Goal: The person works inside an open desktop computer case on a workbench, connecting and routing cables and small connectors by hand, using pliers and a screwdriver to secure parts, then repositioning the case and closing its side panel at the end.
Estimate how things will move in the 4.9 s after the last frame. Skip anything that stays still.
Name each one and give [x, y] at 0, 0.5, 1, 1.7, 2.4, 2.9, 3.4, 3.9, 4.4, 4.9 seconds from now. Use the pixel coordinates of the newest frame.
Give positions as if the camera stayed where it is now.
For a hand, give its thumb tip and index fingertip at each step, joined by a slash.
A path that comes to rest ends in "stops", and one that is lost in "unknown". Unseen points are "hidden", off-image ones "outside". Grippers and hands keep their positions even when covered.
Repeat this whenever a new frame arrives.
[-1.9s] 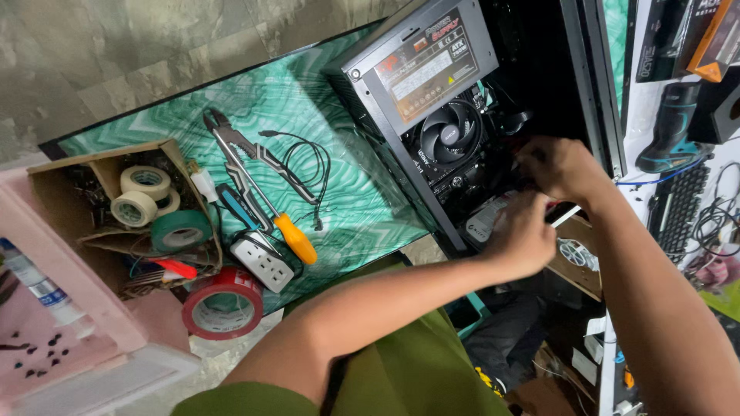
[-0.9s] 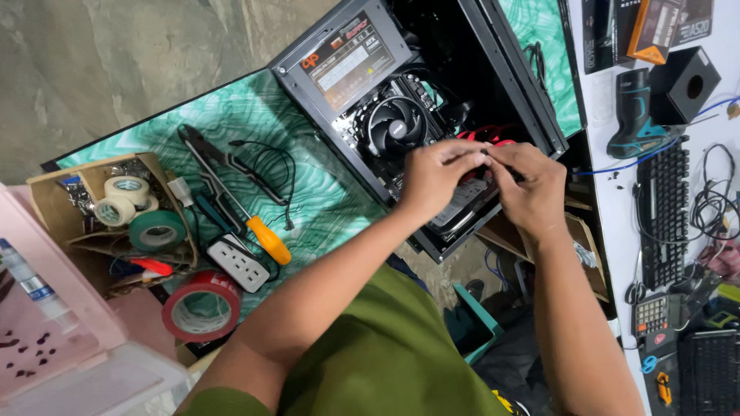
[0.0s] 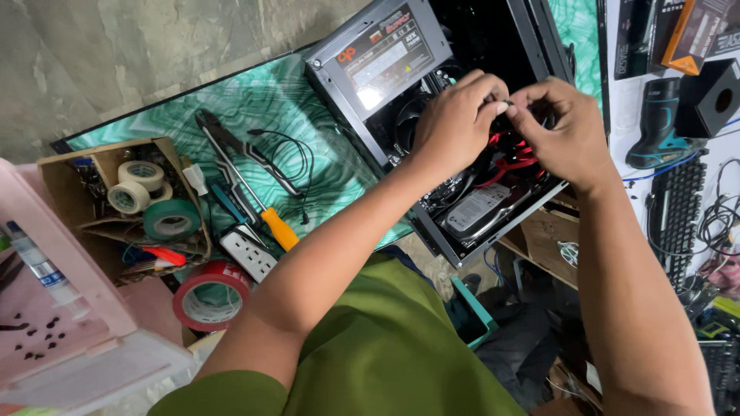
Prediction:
thin black cable with small connector: [509, 104] [509, 113] [521, 165] [514, 175] [507, 185] hidden hidden hidden hidden hidden
left hand: [504, 104]/[500, 98] [506, 113]/[502, 100] [486, 203]/[490, 193] [489, 234]/[499, 212] [455, 212]/[480, 204] [435, 229]/[469, 209] [427, 232]/[465, 213] [422, 226]/[460, 216] [420, 230]/[463, 223] [420, 221]/[457, 224]
right hand: [511, 111]/[519, 106] [520, 126]/[523, 117] [540, 176]/[541, 171] [527, 185]/[533, 181] [506, 200]/[505, 192] [501, 205]/[504, 204] [496, 202]/[502, 200] [494, 209]/[499, 209] stops

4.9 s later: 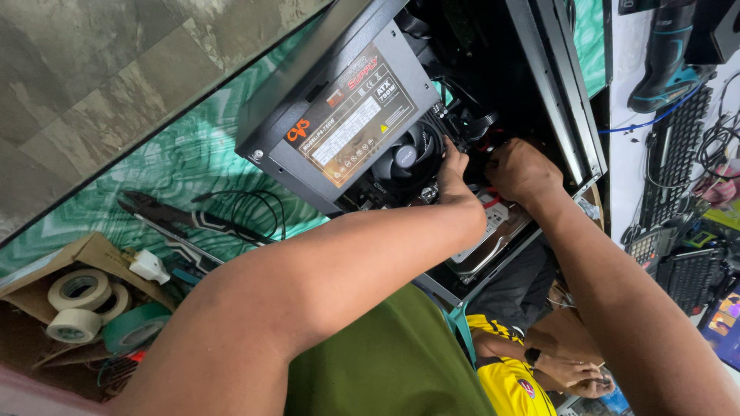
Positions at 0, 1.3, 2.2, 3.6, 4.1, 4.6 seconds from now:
black desktop computer case: [437, 136] [437, 136] [437, 136] [437, 136] [437, 136] [383, 110]
thin black cable with small connector: hidden hidden hidden [498, 125] [440, 9] [328, 108]
left hand: [410, 198]/[448, 187] [417, 214]/[447, 188] [425, 210]/[451, 189] [464, 168]/[482, 131] [442, 46]/outside [334, 97]/[312, 77]
right hand: [487, 167]/[492, 165] [476, 169]/[488, 165] [494, 165]/[493, 152] [514, 131]/[522, 110] [427, 43]/outside [406, 27]/outside

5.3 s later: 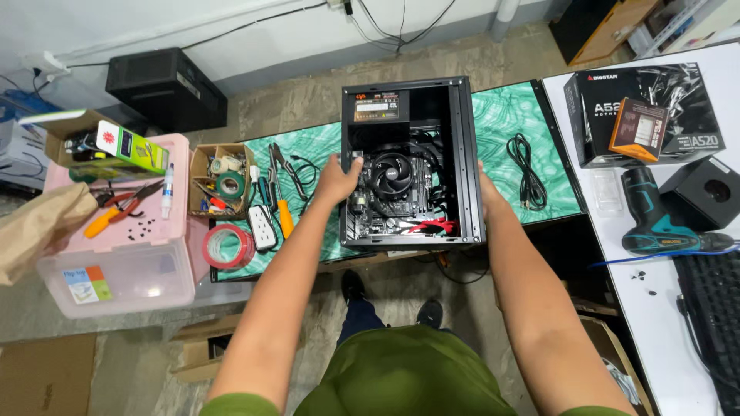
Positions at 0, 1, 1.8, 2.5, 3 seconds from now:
black desktop computer case: [409, 162] [448, 134] [387, 129] stops
left hand: [363, 149]/[340, 147] [384, 118]/[388, 105] [338, 138]/[353, 118] [315, 161]/[316, 157] [300, 197]/[273, 183]
right hand: [472, 139]/[441, 164] [529, 190]/[547, 174] [452, 248]/[467, 227] [431, 251]/[445, 232] [384, 241]/[400, 228]

